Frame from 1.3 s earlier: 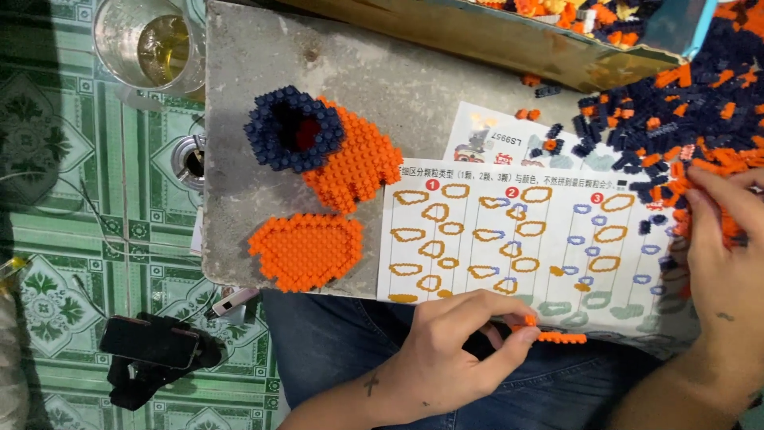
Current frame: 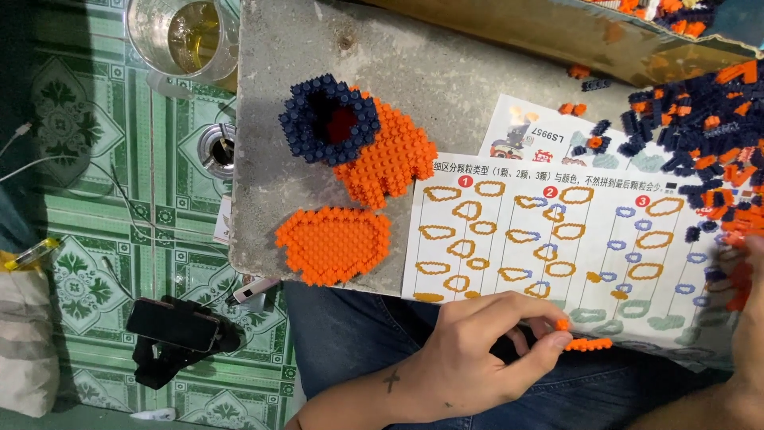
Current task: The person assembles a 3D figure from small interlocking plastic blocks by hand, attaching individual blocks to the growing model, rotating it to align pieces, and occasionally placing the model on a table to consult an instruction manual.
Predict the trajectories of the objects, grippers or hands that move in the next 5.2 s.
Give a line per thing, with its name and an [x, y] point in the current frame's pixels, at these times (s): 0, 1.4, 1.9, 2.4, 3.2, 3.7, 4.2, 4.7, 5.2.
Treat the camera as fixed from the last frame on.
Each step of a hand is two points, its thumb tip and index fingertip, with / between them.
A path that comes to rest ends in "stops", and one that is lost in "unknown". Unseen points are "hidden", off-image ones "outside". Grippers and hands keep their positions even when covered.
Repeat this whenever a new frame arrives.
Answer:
right hand: [760, 249]/[737, 253] [580, 333]/[580, 306] [581, 329]/[587, 303] [583, 327]/[588, 300] [580, 327]/[587, 299] [579, 324]/[588, 296] [576, 323]/[584, 296] [576, 333]/[583, 312] [571, 328]/[580, 308]

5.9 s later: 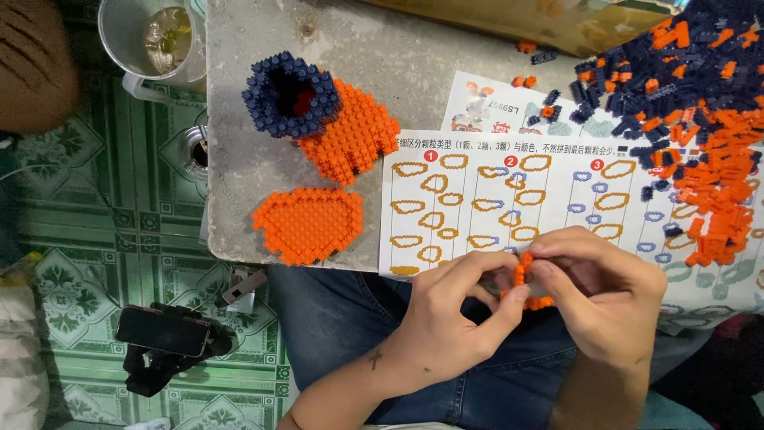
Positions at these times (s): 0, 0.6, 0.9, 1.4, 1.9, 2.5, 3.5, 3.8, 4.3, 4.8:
curved orange block strip: [522, 287] [521, 279] [517, 272] [519, 268] [517, 266] [521, 270] [522, 263] [524, 263] [524, 258] [515, 254]
left hand: [520, 297]/[519, 263] [521, 300]/[522, 254] [518, 295]/[518, 231] [517, 288]/[515, 223] [518, 288]/[513, 221] [516, 291]/[515, 222] [522, 289]/[510, 223] [528, 291]/[510, 220] [530, 288]/[508, 220] [517, 278]/[480, 207]
right hand: [534, 275]/[541, 252] [536, 261]/[538, 240] [537, 259]/[539, 230] [536, 254]/[539, 230] [534, 253]/[538, 230] [540, 251]/[541, 230] [545, 248]/[547, 230] [547, 248]/[550, 228] [542, 250]/[549, 230] [531, 279]/[535, 247]

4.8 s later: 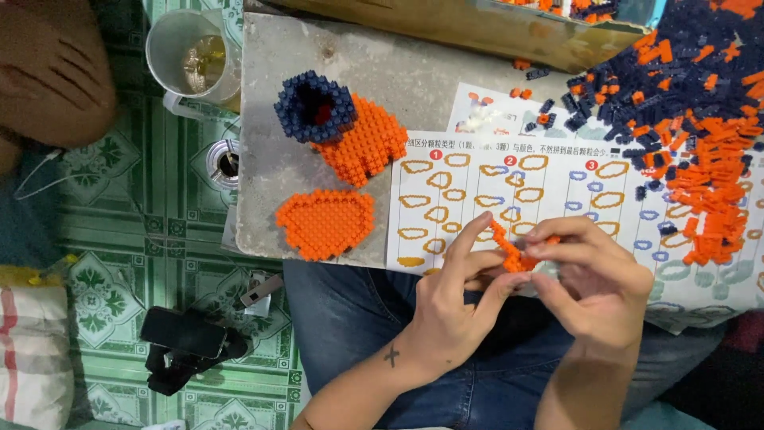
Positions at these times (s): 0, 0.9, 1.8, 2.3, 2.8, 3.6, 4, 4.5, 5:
curved orange block strip: [517, 257] [520, 264] [526, 262] [536, 266] [542, 278] [550, 277] [564, 274] [568, 268] [563, 263]
small orange block: hidden hidden hidden hidden hidden hidden hidden [554, 298] [538, 289]
left hand: [519, 279]/[483, 213] [515, 287]/[484, 212] [517, 285]/[491, 213] [514, 282]/[494, 225] [512, 282]/[497, 249] [518, 294]/[519, 271] [526, 290]/[531, 267] [524, 289]/[531, 261] [521, 289]/[531, 256]
right hand: [533, 282]/[535, 251] [528, 287]/[537, 258] [533, 281]/[556, 234] [546, 282]/[577, 214] [567, 305]/[592, 237] [680, 209]/[699, 193] [676, 235]/[690, 228] [558, 308]/[565, 294] [544, 300]/[554, 282]

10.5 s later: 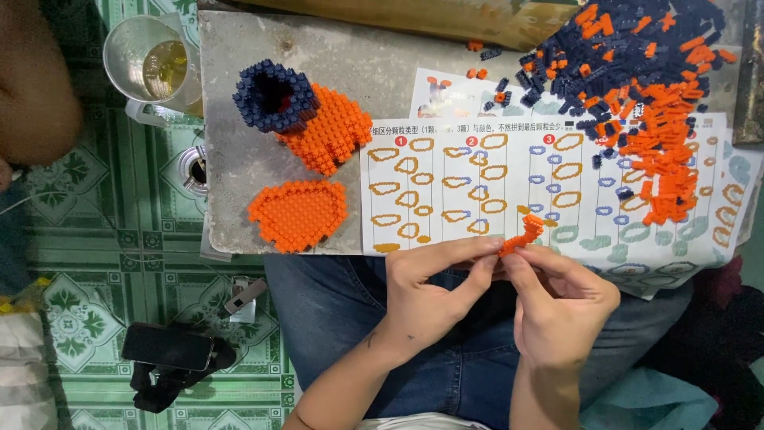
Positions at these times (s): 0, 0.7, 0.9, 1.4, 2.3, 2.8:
curved orange block strip: [525, 238] [525, 238] [526, 238] [523, 238] [522, 246] [516, 253]
right hand: [513, 265]/[524, 255] [513, 264]/[521, 256] [514, 263]/[523, 254] [511, 264]/[523, 252] [542, 253]/[568, 213] [520, 266]/[546, 228]

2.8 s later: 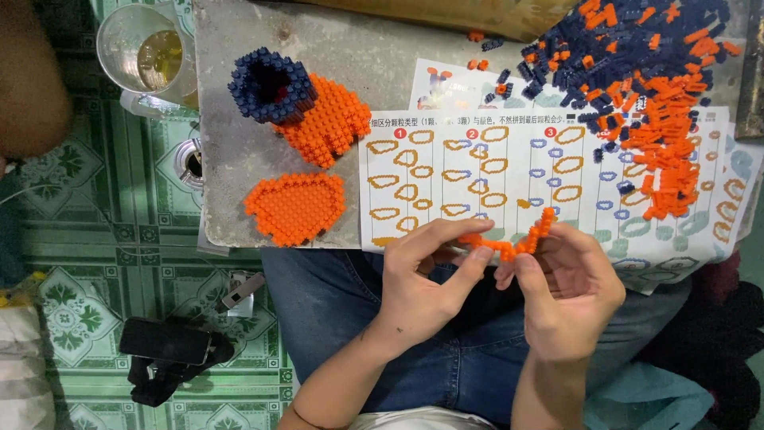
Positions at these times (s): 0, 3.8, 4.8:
curved orange block strip: [516, 248] [520, 227] [520, 227]

